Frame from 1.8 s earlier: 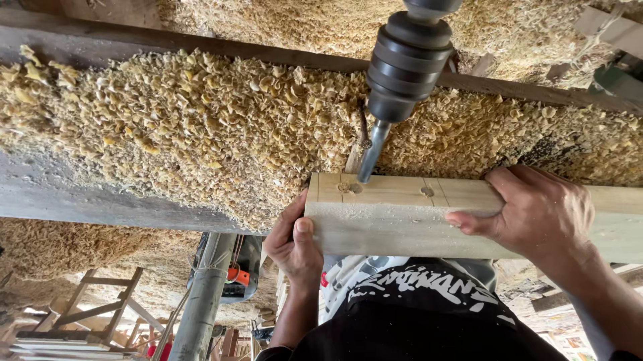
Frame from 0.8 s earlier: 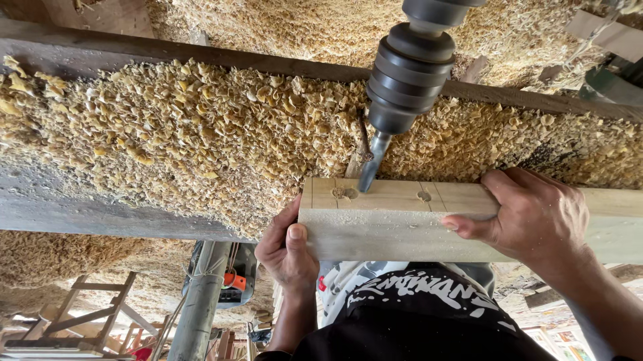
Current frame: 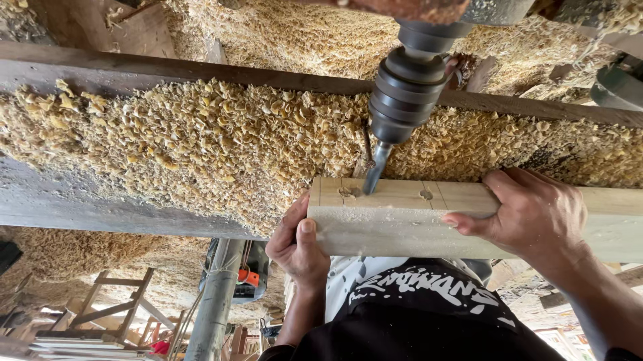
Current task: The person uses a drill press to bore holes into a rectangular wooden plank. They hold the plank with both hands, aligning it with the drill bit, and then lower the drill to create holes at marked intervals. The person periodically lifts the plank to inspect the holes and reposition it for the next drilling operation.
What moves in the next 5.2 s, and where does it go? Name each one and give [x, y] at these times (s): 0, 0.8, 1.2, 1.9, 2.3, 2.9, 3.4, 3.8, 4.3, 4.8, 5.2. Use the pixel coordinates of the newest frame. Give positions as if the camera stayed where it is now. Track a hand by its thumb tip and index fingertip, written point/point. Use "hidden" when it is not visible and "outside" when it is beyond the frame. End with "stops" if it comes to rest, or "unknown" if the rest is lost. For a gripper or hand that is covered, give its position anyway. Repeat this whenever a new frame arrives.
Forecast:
pale wooden plank with holes: [460, 219] [466, 215] [472, 213] [478, 207] [481, 202] [482, 200] [479, 196] [461, 216] [453, 229] stops
left hand: [305, 221]/[304, 200] [307, 219]/[307, 205] [312, 212]/[312, 200] [311, 206]/[312, 193] [313, 198]/[314, 184] [313, 191]/[314, 178] [314, 193]/[310, 176] [309, 219]/[306, 201] [311, 228]/[306, 190] [309, 219]/[305, 185] [308, 216]/[299, 180]
right hand: [459, 231]/[498, 203] [460, 221]/[503, 196] [470, 224]/[507, 194] [471, 218]/[505, 178] [476, 213]/[518, 184] [479, 206]/[519, 180] [471, 191]/[521, 170] [455, 220]/[499, 188] [444, 238]/[489, 209] [448, 237]/[497, 217] [448, 232]/[497, 212]

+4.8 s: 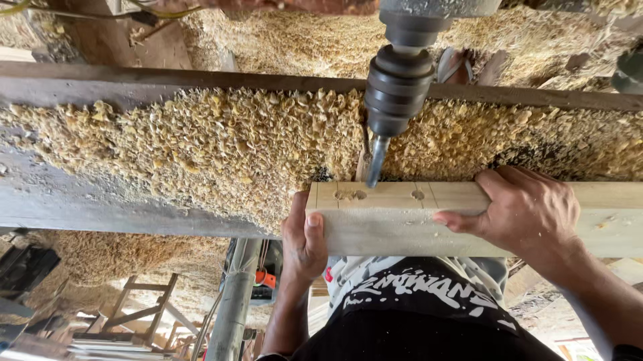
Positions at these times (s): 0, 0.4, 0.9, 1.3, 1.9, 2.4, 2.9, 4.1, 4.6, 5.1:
pale wooden plank with holes: [454, 217] [456, 215] [462, 210] [457, 208] [463, 195] [470, 193] [472, 192] [473, 188] [461, 210] [445, 218]
left hand: [312, 210]/[310, 180] [311, 207]/[304, 175] [314, 204]/[306, 178] [311, 201]/[306, 169] [311, 184]/[316, 160] [317, 176]/[314, 147] [318, 172]/[316, 147] [306, 159]/[301, 135] [304, 192]/[295, 154] [297, 211]/[295, 175]
right hand: [448, 225]/[498, 206] [448, 220]/[497, 200] [454, 218]/[503, 195] [453, 219]/[505, 195] [456, 200]/[497, 150] [459, 199]/[522, 183] [463, 197]/[526, 182] [464, 178]/[523, 165] [444, 197]/[498, 176] [436, 220]/[484, 192]

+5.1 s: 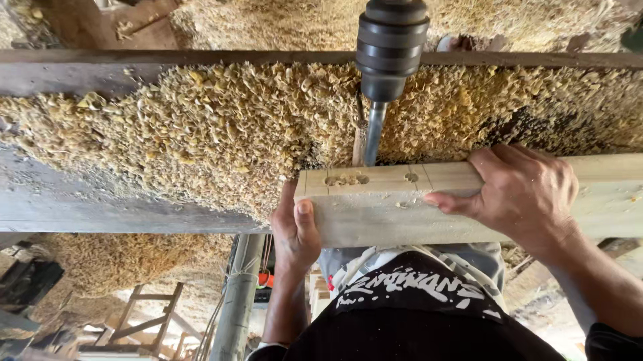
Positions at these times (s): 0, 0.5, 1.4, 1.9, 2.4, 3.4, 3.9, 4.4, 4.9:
pale wooden plank with holes: [449, 203] [447, 195] [451, 187] [459, 183] [464, 178] [467, 169] [473, 162] [473, 160] [452, 204]
left hand: [302, 201]/[299, 168] [293, 201]/[292, 164] [300, 180]/[309, 163] [306, 173]/[307, 149] [308, 162]/[309, 141] [303, 153]/[298, 123] [303, 139]/[303, 114] [299, 140]/[299, 120] [310, 192]/[304, 171]
right hand: [440, 205]/[488, 177] [436, 203]/[486, 175] [436, 191]/[492, 166] [442, 189]/[497, 161] [447, 179]/[509, 158] [451, 170]/[511, 151] [458, 161]/[515, 139] [453, 143]/[516, 131] [436, 197]/[482, 169]

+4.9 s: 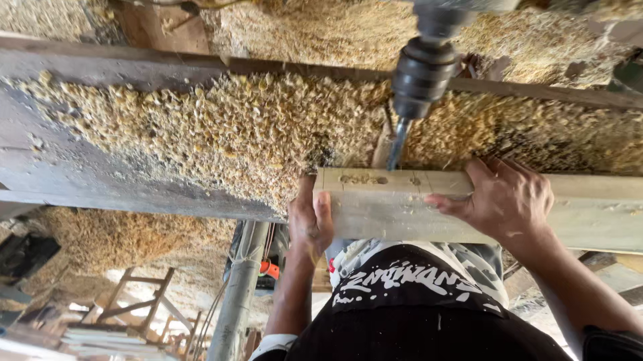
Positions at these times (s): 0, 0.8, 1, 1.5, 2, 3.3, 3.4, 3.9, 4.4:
pale wooden plank with holes: [449, 208] [434, 247] [429, 249] [427, 246] [427, 244] [437, 242] [438, 242] [439, 234] [441, 243]
left hand: [326, 189]/[319, 170] [326, 265]/[319, 220] [320, 264]/[315, 217] [319, 268]/[314, 217] [328, 263]/[313, 219] [361, 252]/[362, 243] [361, 251]/[362, 243] [355, 248]/[356, 253] [355, 247]/[354, 242]
right hand: [435, 201]/[476, 179] [416, 263]/[453, 230] [412, 258]/[450, 234] [420, 247]/[448, 233] [417, 246]/[450, 231] [406, 255]/[451, 225] [406, 254]/[452, 226] [405, 247]/[452, 224] [409, 252]/[457, 226]

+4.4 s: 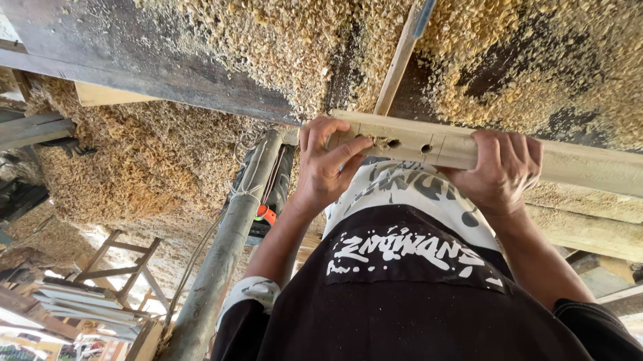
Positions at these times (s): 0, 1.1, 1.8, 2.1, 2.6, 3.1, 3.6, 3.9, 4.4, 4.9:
pale wooden plank with holes: [460, 149] [461, 144] [462, 139] [462, 137] [464, 136] [467, 135] [470, 132] [476, 135] [484, 132] [484, 131]
left hand: [365, 155]/[367, 140] [363, 151]/[362, 137] [366, 145]/[371, 135] [364, 143]/[369, 132] [365, 141]/[369, 129] [364, 140]/[369, 129] [365, 140]/[367, 132] [365, 137]/[361, 133] [368, 137]/[354, 102] [366, 137]/[356, 97]
right hand: [422, 166]/[476, 140] [421, 162]/[476, 136] [421, 154]/[478, 132] [420, 152]/[476, 130] [420, 150]/[479, 129] [422, 144]/[479, 129] [424, 144]/[483, 127] [424, 146]/[485, 126] [432, 138]/[489, 123] [430, 144]/[488, 123]

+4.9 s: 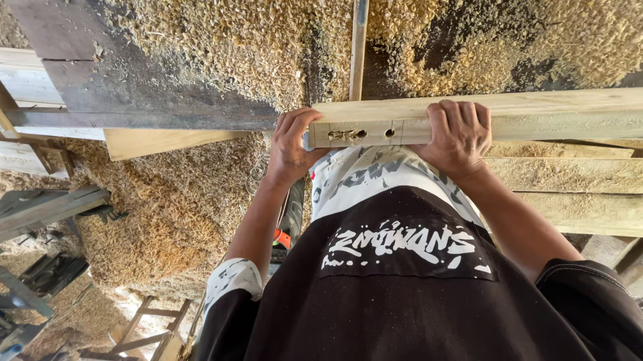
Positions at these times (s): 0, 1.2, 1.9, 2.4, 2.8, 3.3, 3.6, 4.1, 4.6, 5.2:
pale wooden plank with holes: [430, 121] [461, 113] [462, 114] [460, 117] [460, 118] [452, 119] [447, 111] [442, 91] [439, 61] [436, 47]
left hand: [336, 147]/[319, 115] [345, 150]/[317, 103] [346, 142]/[321, 103] [346, 145]/[317, 104] [347, 148]/[319, 106] [335, 136]/[319, 120] [305, 101]/[310, 116] [303, 77]/[308, 100] [303, 67]/[307, 94] [300, 69]/[296, 66]
right hand: [391, 142]/[434, 116] [553, 129]/[589, 111] [545, 122]/[582, 108] [547, 124]/[582, 112] [546, 127]/[585, 115] [533, 135]/[561, 96] [524, 119]/[543, 87] [511, 92]/[540, 81] [496, 51]/[518, 27] [421, 46]/[459, 41]

